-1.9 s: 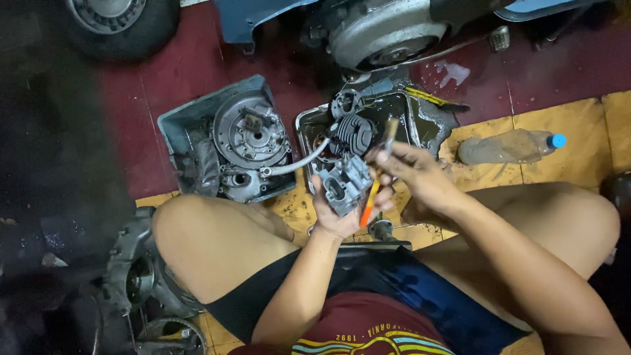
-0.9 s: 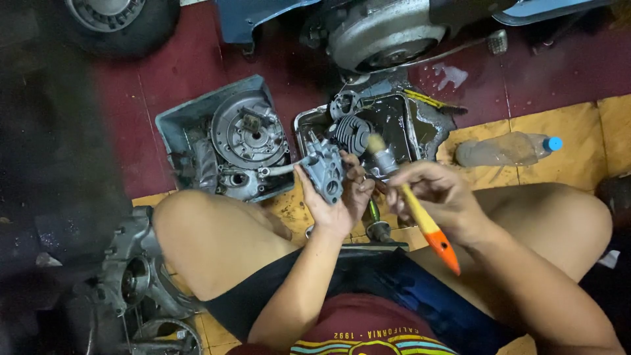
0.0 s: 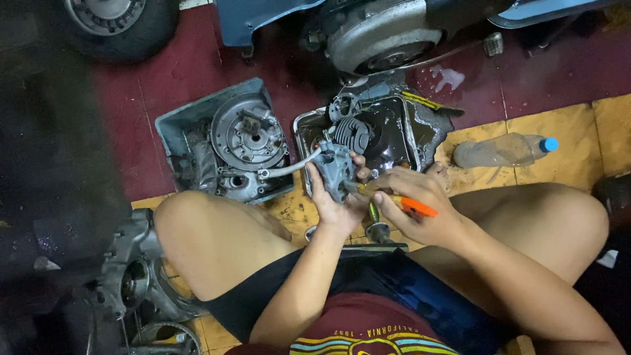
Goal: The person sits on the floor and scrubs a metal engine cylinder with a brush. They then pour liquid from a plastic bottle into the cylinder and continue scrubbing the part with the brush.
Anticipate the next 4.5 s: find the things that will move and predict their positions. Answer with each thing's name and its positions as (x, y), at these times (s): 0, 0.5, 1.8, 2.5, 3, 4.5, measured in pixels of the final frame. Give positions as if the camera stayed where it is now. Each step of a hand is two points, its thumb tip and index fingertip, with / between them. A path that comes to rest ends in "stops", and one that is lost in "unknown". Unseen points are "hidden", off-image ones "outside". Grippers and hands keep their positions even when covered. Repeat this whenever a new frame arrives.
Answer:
small grey metal engine part: (333, 172) (334, 170) (333, 169) (353, 172) (368, 182) (369, 179)
brush with yellow and orange handle: (387, 197) (381, 200) (398, 165) (393, 198) (402, 185) (395, 178)
left hand: (308, 162)/(352, 154) (306, 163)/(351, 154) (338, 163)/(302, 168) (373, 177)/(340, 153) (387, 188)/(361, 159) (382, 189)/(359, 157)
right hand: (374, 195)/(369, 197) (372, 203)/(362, 207) (395, 157)/(394, 161) (382, 197)/(385, 201) (391, 184)/(391, 192) (386, 186)/(379, 176)

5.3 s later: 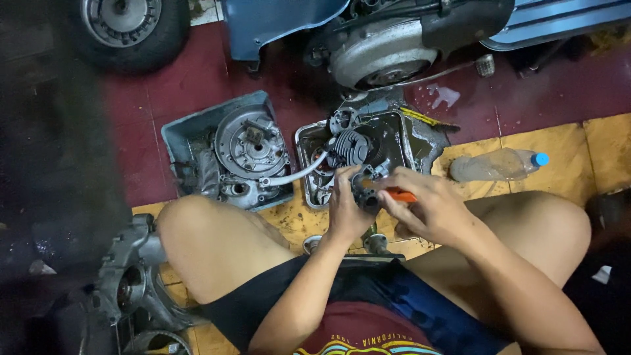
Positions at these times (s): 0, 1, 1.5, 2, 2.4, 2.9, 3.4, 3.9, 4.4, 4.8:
right hand: (384, 201)/(377, 191) (381, 188)/(383, 182) (379, 197)/(377, 193) (385, 191)/(384, 187) (383, 197)/(383, 191) (384, 195)/(384, 194) (384, 199)/(387, 197) (382, 202)/(381, 199) (382, 197)/(384, 193) (382, 196)/(390, 193)

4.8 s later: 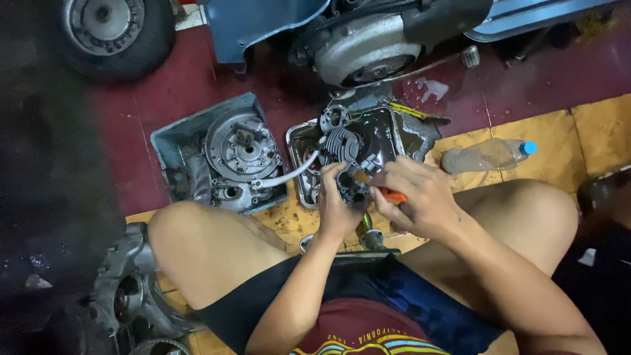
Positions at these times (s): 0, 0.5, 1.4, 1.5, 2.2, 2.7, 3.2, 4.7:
right hand: (370, 194)/(379, 191) (370, 199)/(370, 197) (371, 197)/(373, 193) (368, 201)/(368, 200) (372, 196)/(371, 190) (369, 203)/(370, 201) (372, 198)/(373, 195) (364, 205)/(373, 203)

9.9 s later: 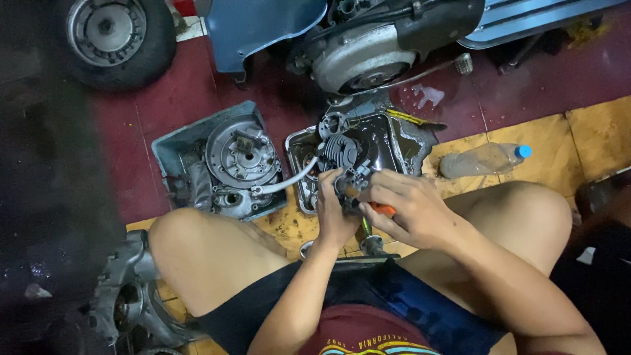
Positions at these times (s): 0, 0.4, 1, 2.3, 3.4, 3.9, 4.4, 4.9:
small grey metal engine part: (351, 188) (350, 189) (351, 194) (352, 192) (353, 196) (353, 192) (349, 182) (360, 174)
brush with yellow and orange handle: (369, 201) (369, 203) (372, 216) (368, 208) (418, 183) (377, 203) (383, 141) (380, 180)
left hand: (362, 201)/(340, 169) (362, 198)/(340, 168) (376, 219)/(338, 174) (371, 201)/(339, 175) (381, 205)/(340, 179) (373, 205)/(337, 173) (324, 180)/(347, 162) (345, 169)/(363, 162)
right hand: (361, 208)/(368, 207) (362, 205)/(367, 206) (364, 222)/(365, 220) (362, 217)/(363, 213) (437, 180)/(434, 178) (368, 205)/(366, 201) (387, 150)/(389, 142) (380, 185)/(384, 179)

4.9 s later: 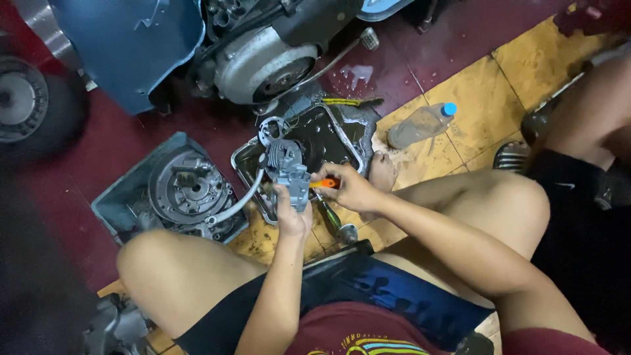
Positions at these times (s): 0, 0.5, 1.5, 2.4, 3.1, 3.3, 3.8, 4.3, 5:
small grey metal engine part: (292, 183) (297, 177) (265, 187) (229, 212) (239, 202) (244, 201) (272, 204) (285, 205) (296, 204)
brush with yellow and orange handle: (312, 184) (309, 191) (280, 205) (251, 223) (247, 220) (244, 221) (254, 214) (252, 205) (264, 206)
clear plastic bottle with blue cap: (420, 125) (420, 125) (416, 78) (335, 131) (416, 84) (384, 94) (378, 148) (388, 151) (400, 158)
left hand: (274, 184)/(292, 170) (284, 175)/(299, 168) (262, 187)/(257, 176) (221, 211)/(212, 217) (249, 211)/(225, 208) (257, 200)/(228, 193) (295, 205)/(258, 190) (310, 206)/(272, 186) (315, 206)/(286, 186)
right hand: (312, 189)/(315, 182) (417, 109)/(439, 79) (475, 44)/(532, 33) (325, 103)/(326, 62) (464, 52)/(436, 43) (354, 72)/(363, 48) (334, 170)/(333, 159) (323, 184)/(324, 168) (328, 179)/(331, 174)

